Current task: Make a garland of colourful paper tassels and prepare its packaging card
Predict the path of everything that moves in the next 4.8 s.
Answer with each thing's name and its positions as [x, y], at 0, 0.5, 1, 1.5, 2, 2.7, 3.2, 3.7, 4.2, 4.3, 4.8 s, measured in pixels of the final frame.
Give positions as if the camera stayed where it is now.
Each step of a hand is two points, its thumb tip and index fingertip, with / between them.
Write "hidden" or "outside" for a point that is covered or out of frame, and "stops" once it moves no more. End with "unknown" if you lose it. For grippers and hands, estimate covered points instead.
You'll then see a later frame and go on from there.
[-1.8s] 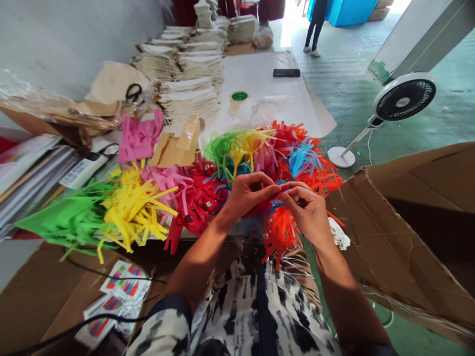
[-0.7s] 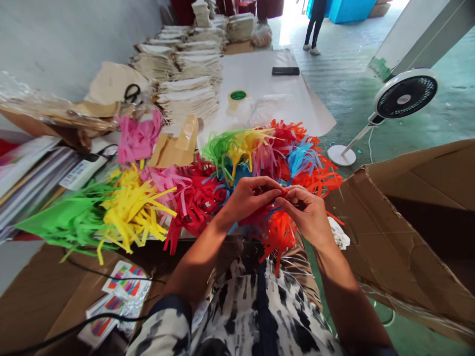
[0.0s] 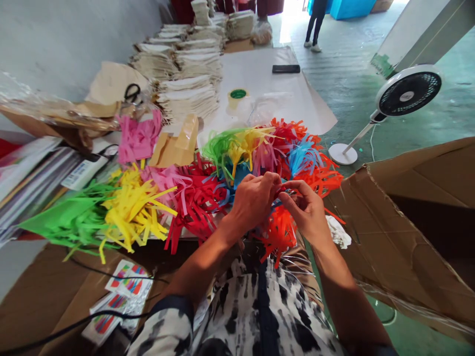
paper tassel garland on string: [278, 229] [280, 226] [287, 221] [278, 227] [276, 222] [273, 225] [275, 230] [275, 229] [276, 223] stops
pink paper tassel: [264, 155] [264, 155] [264, 155] [264, 155] [264, 155] [273, 153] [261, 128] [272, 162] [287, 180] [284, 182] [271, 161]
left hand: [280, 184]/[279, 187] [293, 200]/[289, 184] [289, 222]/[276, 221] [262, 160]/[254, 155] [265, 124]/[270, 128] [267, 163]/[267, 168] [250, 115]/[249, 111] [283, 141]/[283, 141] [289, 177]/[282, 170] [288, 178]/[281, 172] [262, 147]/[262, 143]
right hand: [277, 197]/[279, 191] [294, 190]/[292, 190] [317, 179]/[317, 183] [302, 181]/[301, 184] [296, 181]/[294, 187] [291, 184]/[290, 189] [293, 186]/[291, 193] [294, 187]/[292, 192] [286, 175]/[287, 173] [286, 174]/[289, 173] [303, 172]/[301, 178]

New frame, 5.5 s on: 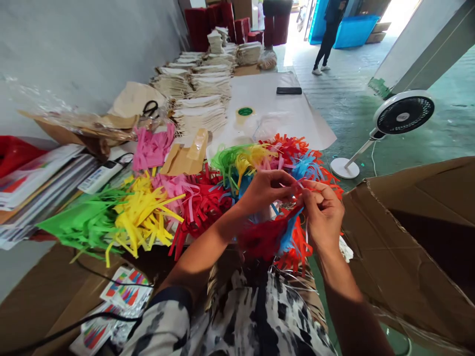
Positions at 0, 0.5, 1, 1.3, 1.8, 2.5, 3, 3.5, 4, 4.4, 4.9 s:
paper tassel garland on string: [282, 235] [283, 237] [284, 239] [284, 239] [283, 237] [284, 238] [283, 238] [283, 239] [283, 240] [284, 246] [284, 244]
pink paper tassel: [286, 188] [287, 194] [285, 198] [277, 204] [276, 204] [283, 196] [285, 191] [284, 191] [284, 193] [268, 187] [285, 196]
left hand: [304, 191]/[298, 188] [304, 193]/[298, 195] [303, 198]/[297, 194] [302, 194]/[295, 193] [301, 194]/[294, 192] [296, 188]/[288, 190] [299, 190]/[290, 190] [300, 193]/[293, 193] [304, 202]/[292, 196] [290, 196]/[292, 196] [297, 190]/[294, 192]
right hand: [305, 188]/[302, 184] [302, 189]/[301, 189] [303, 190]/[300, 191] [296, 191]/[296, 190] [297, 191]/[295, 191] [295, 191]/[294, 190] [296, 190]/[293, 190] [297, 193]/[292, 194] stops

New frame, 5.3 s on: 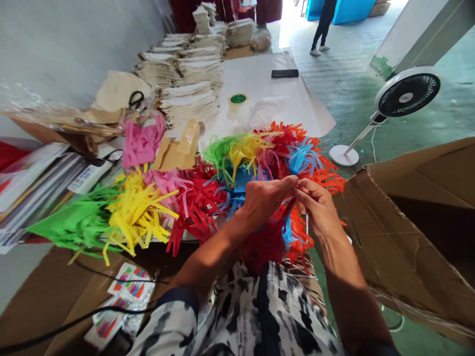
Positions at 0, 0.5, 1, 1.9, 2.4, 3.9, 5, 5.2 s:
paper tassel garland on string: [282, 235] [282, 232] [283, 232] [272, 230] [275, 227] [276, 231] stops
pink paper tassel: [281, 205] [277, 211] [276, 214] [260, 206] [262, 206] [260, 213] [262, 217] [261, 218]
yellow paper tassel: [251, 144] [251, 144] [251, 144] [251, 144] [252, 120] [272, 183] [269, 175] [269, 175]
left hand: [295, 187]/[294, 184] [302, 195]/[289, 189] [296, 204]/[292, 199] [253, 171]/[259, 170] [236, 110]/[244, 100] [282, 174]/[285, 173] [278, 172]/[277, 173] [277, 172]/[275, 172]
right hand: [291, 191]/[294, 192] [299, 186]/[297, 187] [307, 175]/[301, 180] [303, 170]/[298, 177] [309, 167]/[303, 172] [287, 173]/[283, 172] [282, 171]/[281, 175] [281, 171]/[281, 174]

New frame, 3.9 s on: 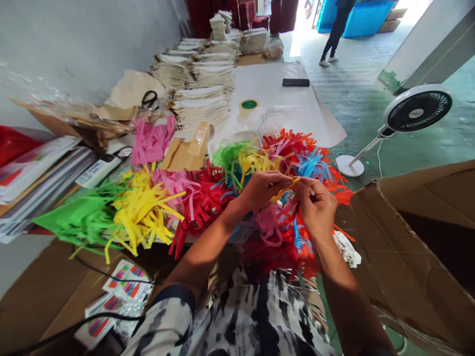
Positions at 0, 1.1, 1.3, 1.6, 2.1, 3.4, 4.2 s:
pink paper tassel: [269, 222] [270, 226] [269, 227] [270, 227] [269, 230] [268, 236] [278, 230]
yellow paper tassel: [281, 191] [278, 183] [278, 183] [278, 186] [271, 200] [274, 210] [272, 206]
left hand: [293, 184]/[296, 183] [289, 181]/[288, 182] [289, 181]/[286, 181] [293, 184]/[287, 185] [294, 185]/[282, 181] [293, 180]/[292, 180] [258, 184]/[268, 182]
right hand: [298, 183]/[294, 182] [294, 181]/[291, 184] [293, 181]/[291, 183] [293, 183]/[291, 185] [293, 182]/[291, 185] [294, 186]/[291, 183] [315, 177]/[312, 180]

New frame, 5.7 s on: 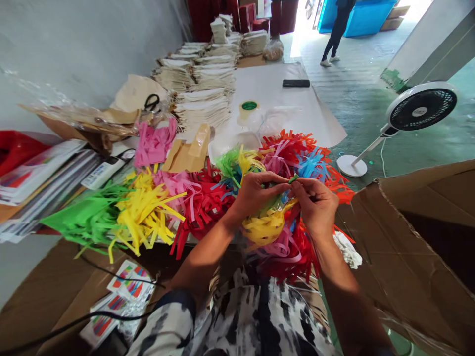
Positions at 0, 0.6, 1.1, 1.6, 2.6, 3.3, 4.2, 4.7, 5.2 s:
pink paper tassel: [277, 247] [273, 249] [276, 251] [277, 254] [276, 256] [276, 256] [288, 256] [298, 255] [296, 254]
yellow paper tassel: [264, 227] [264, 229] [264, 231] [266, 230] [262, 235] [261, 235] [264, 237] [269, 243] [268, 244]
green paper tassel: [276, 196] [279, 192] [272, 190] [280, 187] [281, 186] [280, 186] [262, 207] [259, 213] [257, 214]
left hand: [295, 188]/[291, 183] [288, 186]/[288, 186] [283, 184]/[286, 184] [286, 185]/[284, 183] [283, 188]/[285, 186] [279, 188]/[281, 181] [289, 181]/[279, 179] stops
right hand: [293, 182]/[291, 182] [293, 183]/[291, 186] [289, 183]/[289, 187] [293, 182]/[292, 184] [288, 185]/[287, 185] [285, 185]/[285, 187] [283, 186]/[291, 168] [285, 186]/[299, 160] [284, 187]/[297, 162]

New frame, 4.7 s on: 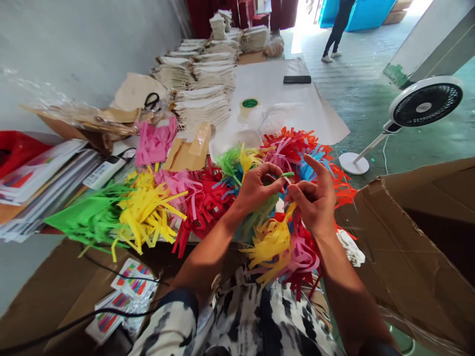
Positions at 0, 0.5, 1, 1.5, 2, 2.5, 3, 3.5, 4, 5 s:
paper tassel garland on string: [291, 247] [290, 247] [290, 248] [290, 249] [289, 248] [290, 251] [288, 242] [290, 236] [300, 241] [284, 238]
pink paper tassel: [301, 253] [299, 252] [297, 253] [297, 255] [297, 253] [301, 258] [291, 243] [290, 245] [291, 252] hidden
green paper tassel: [261, 212] [259, 212] [259, 213] [259, 215] [257, 218] [264, 219] [285, 197] [287, 196] [312, 201] [293, 215]
left hand: [290, 180]/[282, 178] [290, 180]/[280, 178] [288, 181]/[278, 178] [287, 187]/[281, 183] [285, 183]/[285, 175] [291, 182]/[298, 164] [298, 199]/[290, 198] [307, 209]/[302, 200] [316, 211]/[311, 216] [313, 194]/[308, 194]
right hand: [287, 184]/[301, 158] [287, 185]/[299, 159] [285, 187]/[298, 160] [285, 187]/[297, 161] [285, 188]/[290, 185] [286, 187]/[288, 189] [301, 176]/[299, 180] [296, 176]/[297, 182] [371, 180]/[364, 190] [310, 221]/[307, 229]

